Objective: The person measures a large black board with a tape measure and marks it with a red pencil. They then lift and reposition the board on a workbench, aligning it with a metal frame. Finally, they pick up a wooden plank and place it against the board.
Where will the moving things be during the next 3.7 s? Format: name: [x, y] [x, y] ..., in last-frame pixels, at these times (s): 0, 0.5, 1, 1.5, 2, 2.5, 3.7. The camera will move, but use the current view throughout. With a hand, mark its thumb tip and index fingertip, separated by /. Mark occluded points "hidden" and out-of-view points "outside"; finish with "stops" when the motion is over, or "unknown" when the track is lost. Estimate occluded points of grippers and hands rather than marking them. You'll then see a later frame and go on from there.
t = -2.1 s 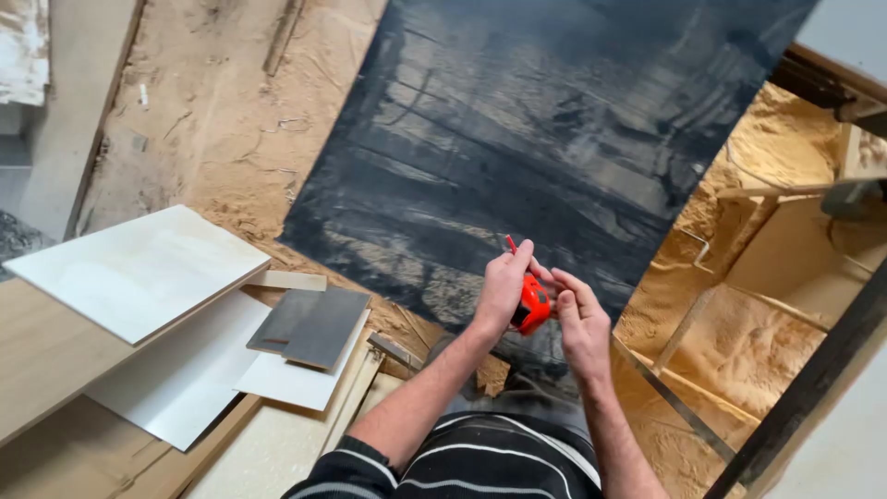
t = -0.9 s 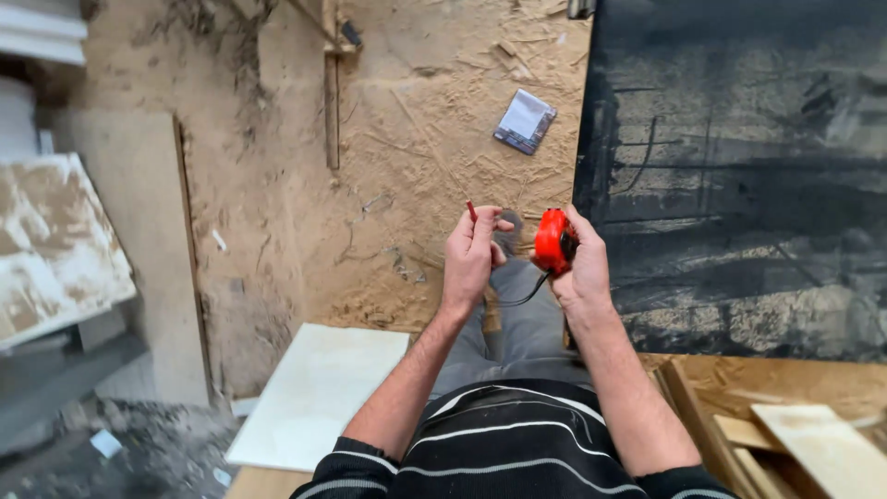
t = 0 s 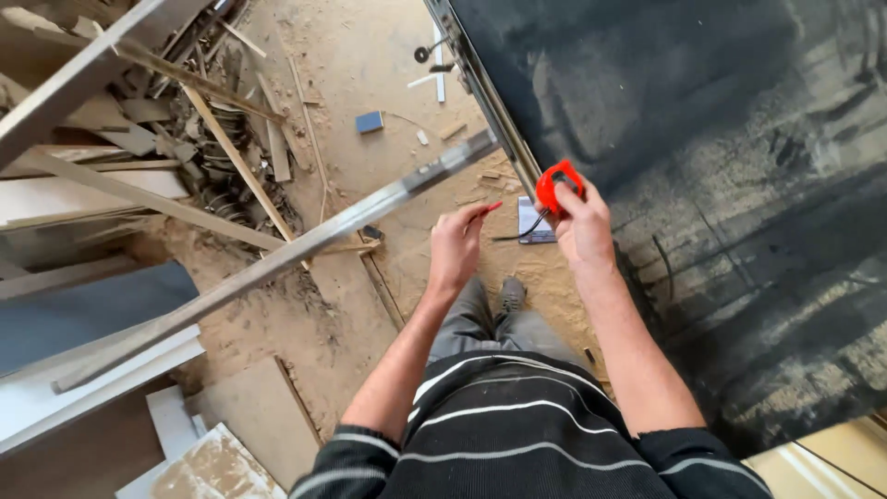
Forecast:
red tape measure: [559, 187] [575, 48] [598, 45] stops
red pencil: [488, 209] [499, 10] outside stops
large black board: [721, 180] [721, 180] [721, 180] [721, 180] [644, 56] [643, 59] [636, 66]
left hand: [480, 217]/[485, 206] outside [530, 23]/[543, 4] [516, 139]/[559, 76] [515, 146]/[561, 83] [515, 146]/[557, 82] [527, 150]/[565, 82]
right hand: [564, 181]/[563, 167] [573, 31]/[570, 41] [598, 106]/[580, 124] [587, 274]/[563, 274] [610, 286]/[598, 277] [646, 330]/[642, 316] [599, 273]/[592, 281]

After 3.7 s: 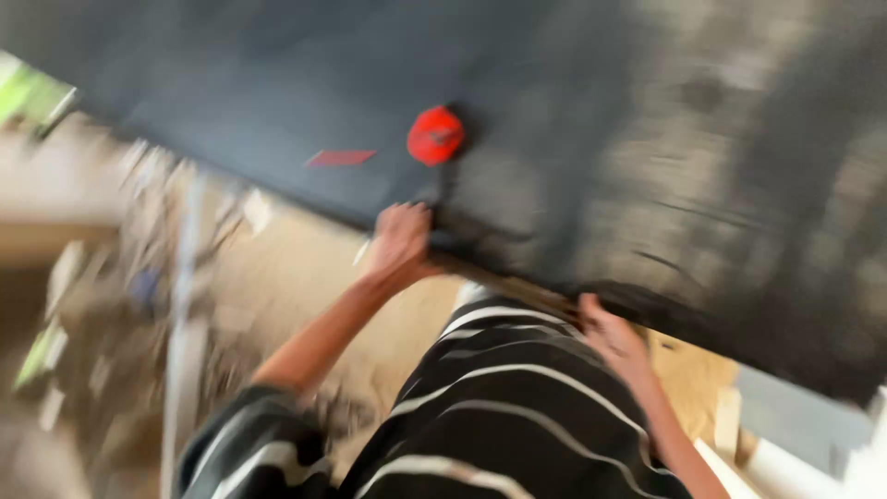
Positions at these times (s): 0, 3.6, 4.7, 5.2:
large black board: [471, 125] [718, 48] [718, 48] [624, 58]
left hand: [446, 276]/[426, 211] [868, 155]/[870, 124] outside outside

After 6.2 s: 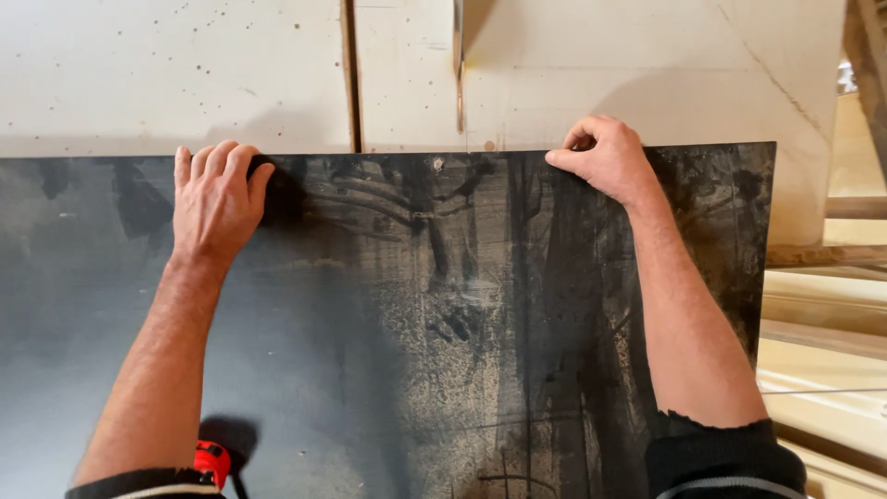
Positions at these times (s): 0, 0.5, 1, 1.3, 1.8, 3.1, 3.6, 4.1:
large black board: [353, 333] [363, 341] [366, 345] [368, 345] [371, 339] [247, 164] [174, 94] [196, 99]
left hand: [269, 167]/[251, 156] [262, 164]/[248, 151] [254, 162]/[246, 164] [267, 156]/[248, 164] [282, 159]/[258, 158] [400, 371]/[359, 331] [370, 356]/[332, 288] [359, 355]/[325, 289]
right hand: [553, 159]/[570, 152] [546, 157]/[566, 151] [553, 158]/[569, 149] [615, 172]/[643, 156] [616, 162]/[648, 156] unknown

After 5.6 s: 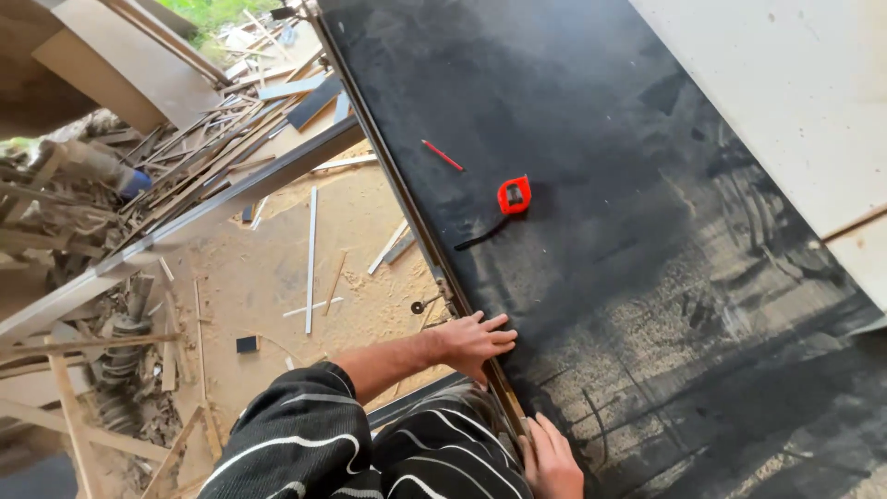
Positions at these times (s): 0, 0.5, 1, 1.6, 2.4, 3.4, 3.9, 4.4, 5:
large black board: [582, 187] [589, 172] [595, 205] [629, 191] [654, 164] [731, 123] [757, 111] [746, 74] [748, 74]
sliding metal frame with fence: [388, 173] [400, 175] [440, 167] [493, 145] [542, 101] [620, 59] [651, 45] [667, 36] [672, 37]
left hand: [480, 389]/[512, 345] [495, 385]/[525, 343] [512, 367]/[544, 329] [569, 339]/[598, 293] [630, 301]/[653, 259] [709, 258]/[729, 218] [736, 246]/[756, 204] [754, 236]/[769, 196] [759, 232]/[777, 192]
right hand: [524, 438]/[533, 418] [519, 416]/[537, 391] [543, 409]/[552, 381] [598, 371]/[605, 350] [660, 329]/[663, 316] [738, 284]/[736, 279] [767, 271]/[764, 265] [786, 260]/[780, 255] [780, 255]/[778, 250]

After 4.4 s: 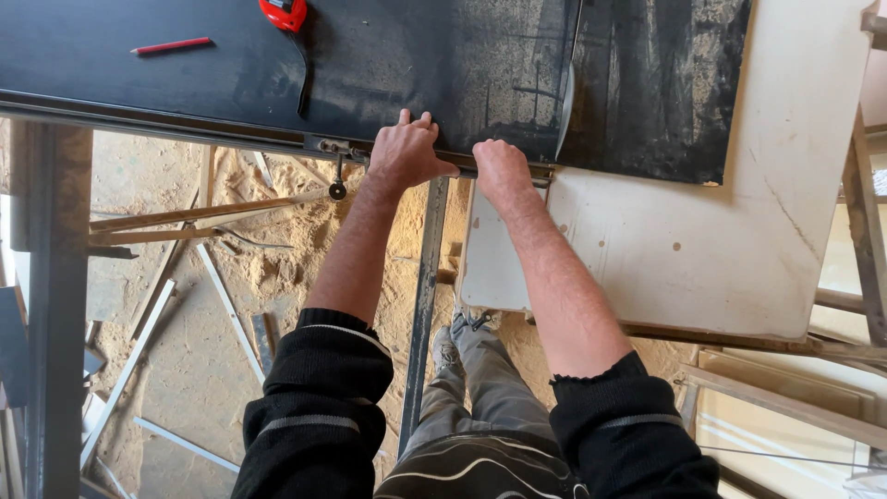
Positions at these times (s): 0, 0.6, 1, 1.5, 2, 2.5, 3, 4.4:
large black board: [291, 55] [288, 54] [321, 6] [283, 56] [231, 152] [274, 237] [276, 304] [295, 398]
sliding metal frame with fence: [173, 125] [179, 116] [156, 157] [136, 225] [150, 333] [186, 439] outside outside
left hand: [454, 179]/[430, 129] [454, 173]/[430, 122] [442, 200]/[414, 171] [427, 267]/[404, 238] [427, 355]/[409, 305] [431, 453]/[415, 402] outside/[384, 479] outside
right hand: [491, 166]/[484, 164] [484, 161]/[480, 157] [475, 185]/[467, 173] [465, 243]/[458, 232] [458, 337]/[456, 332] [519, 430]/[510, 404] [710, 202]/[708, 198] unknown

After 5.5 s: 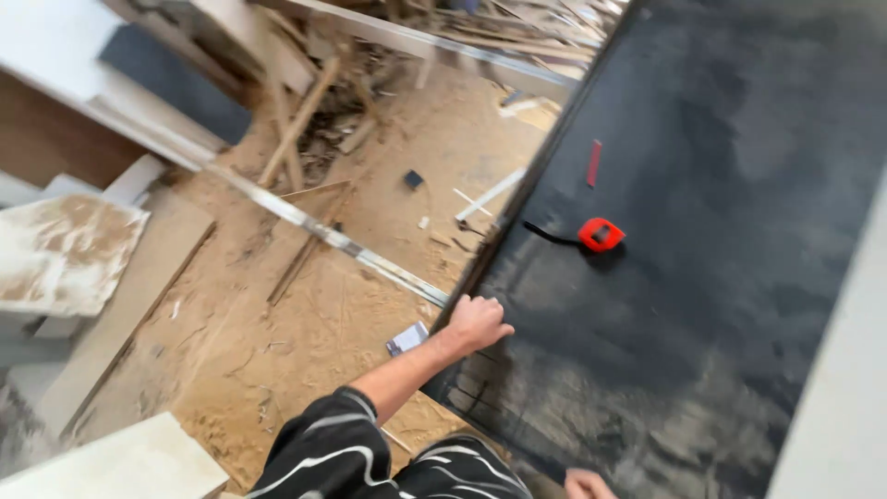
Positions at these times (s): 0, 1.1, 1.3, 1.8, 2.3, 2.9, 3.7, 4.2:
red tape measure: [600, 234] [625, 239] [652, 310] outside outside outside hidden hidden
large black board: [679, 236] [617, 273] stops
sliding metal frame with fence: [541, 159] [527, 178] stops
left hand: [510, 330]/[492, 317] [637, 245]/[618, 224] [663, 309]/[652, 300] [631, 469]/[632, 463] outside outside outside [500, 435]/[497, 462]
right hand: [570, 475]/[570, 471] [643, 389]/[633, 383] [665, 375]/[649, 361] outside outside outside [678, 482]/[673, 473] outside

